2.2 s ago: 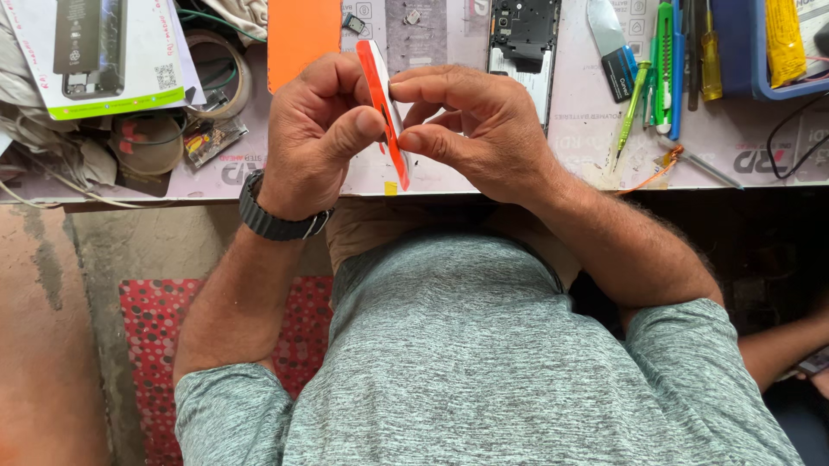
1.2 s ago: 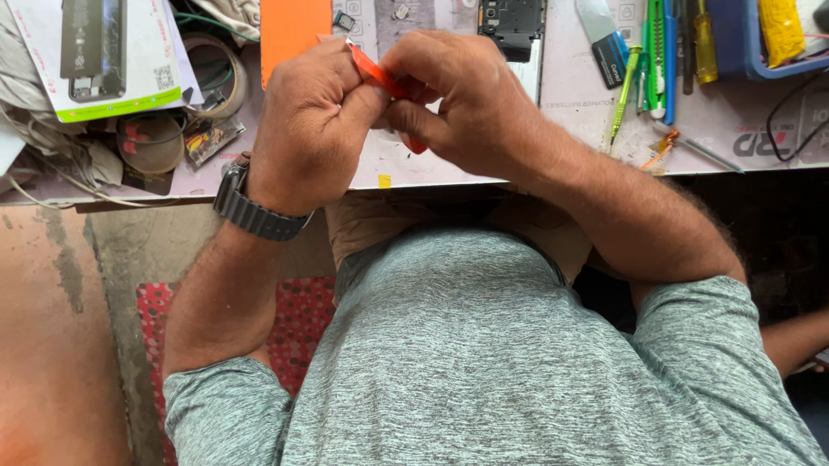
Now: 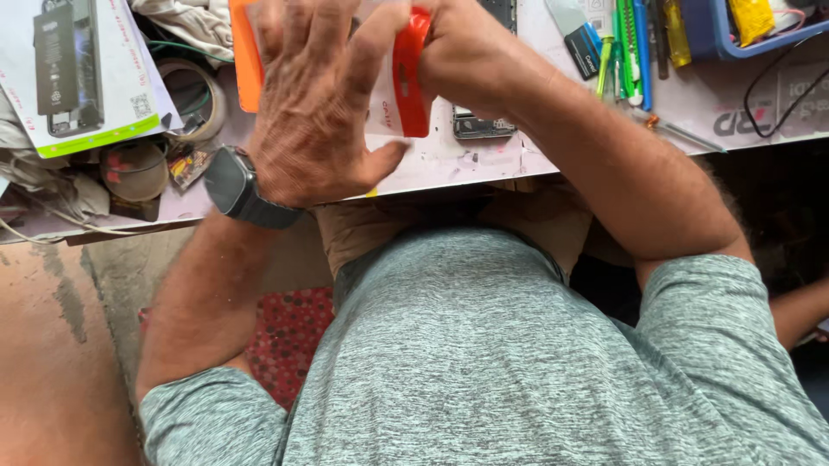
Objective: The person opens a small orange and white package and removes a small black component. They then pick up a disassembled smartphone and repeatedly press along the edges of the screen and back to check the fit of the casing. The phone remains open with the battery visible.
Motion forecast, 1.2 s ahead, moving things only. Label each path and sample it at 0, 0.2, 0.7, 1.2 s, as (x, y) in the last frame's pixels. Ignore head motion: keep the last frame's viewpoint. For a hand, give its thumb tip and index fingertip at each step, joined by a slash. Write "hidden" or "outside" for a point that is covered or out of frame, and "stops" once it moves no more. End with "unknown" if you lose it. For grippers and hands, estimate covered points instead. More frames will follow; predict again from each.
orange and white earphone pouch: (382, 78) (370, 69) (331, 111) (333, 174)
left hand: (390, 124)/(381, 21) (400, 93)/outside (357, 123)/(319, 66) (349, 184)/(324, 119)

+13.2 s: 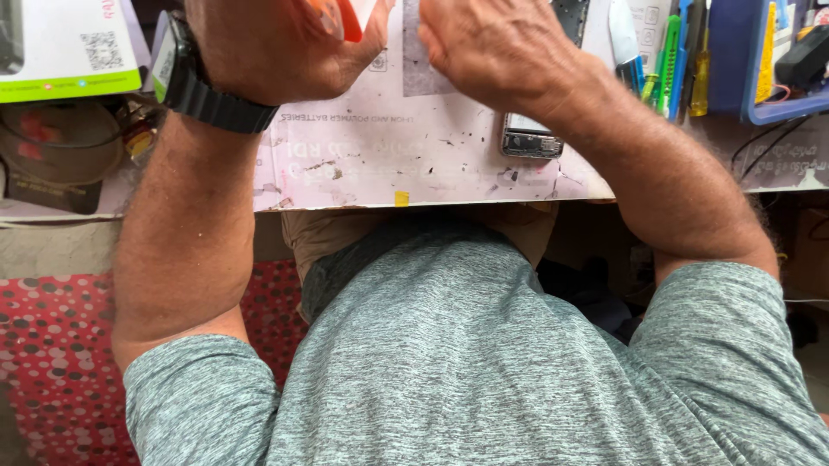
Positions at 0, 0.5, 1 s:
right hand: (429, 32)/(448, 35) (425, 6)/(419, 3) outside

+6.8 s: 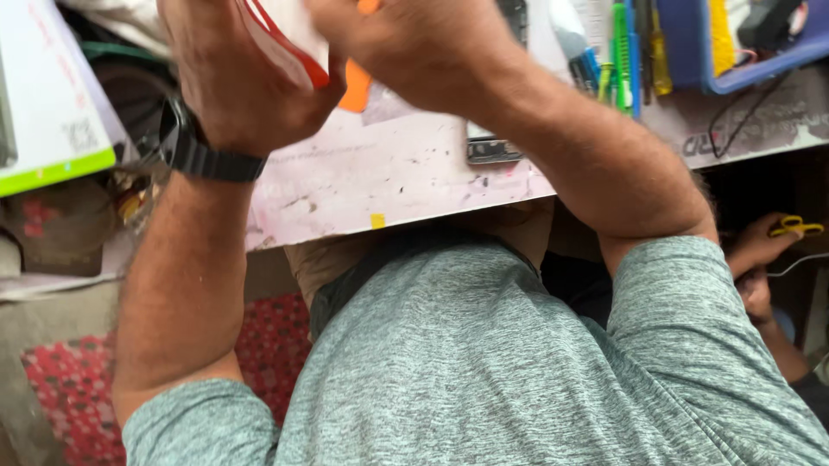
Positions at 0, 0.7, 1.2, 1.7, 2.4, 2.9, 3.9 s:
orange and white earphone pouch: (285, 39) outside outside (268, 12) (302, 23) (317, 28) (323, 35)
orange phone back cover: (358, 71) (358, 71) (337, 41) outside outside outside (331, 12)
left hand: (324, 51)/outside (307, 32)/outside (300, 32)/outside (316, 34)/outside (348, 59)/outside (363, 60)/outside (358, 63)/outside
right hand: (324, 4)/(332, 18) (309, 13)/outside (341, 63)/outside outside unknown

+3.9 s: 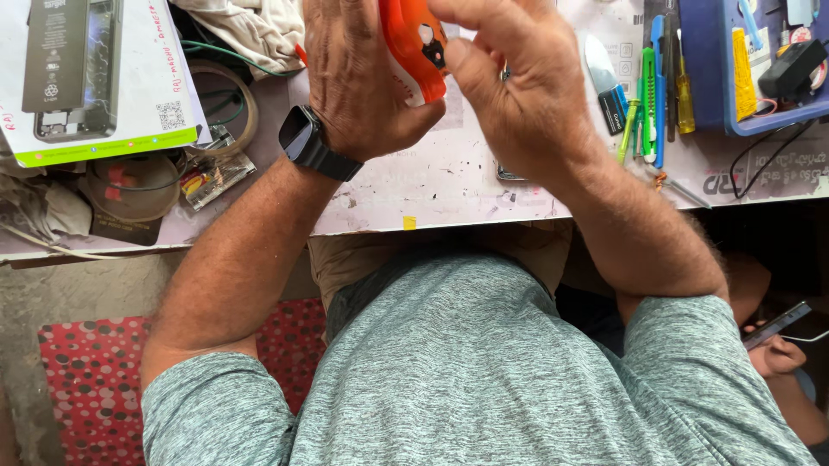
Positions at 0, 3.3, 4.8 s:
orange and white earphone pouch: (407, 54) (303, 130) (303, 130)
right hand: (448, 51)/(439, 13) (500, 137)/(511, 108) (516, 102)/(517, 124)

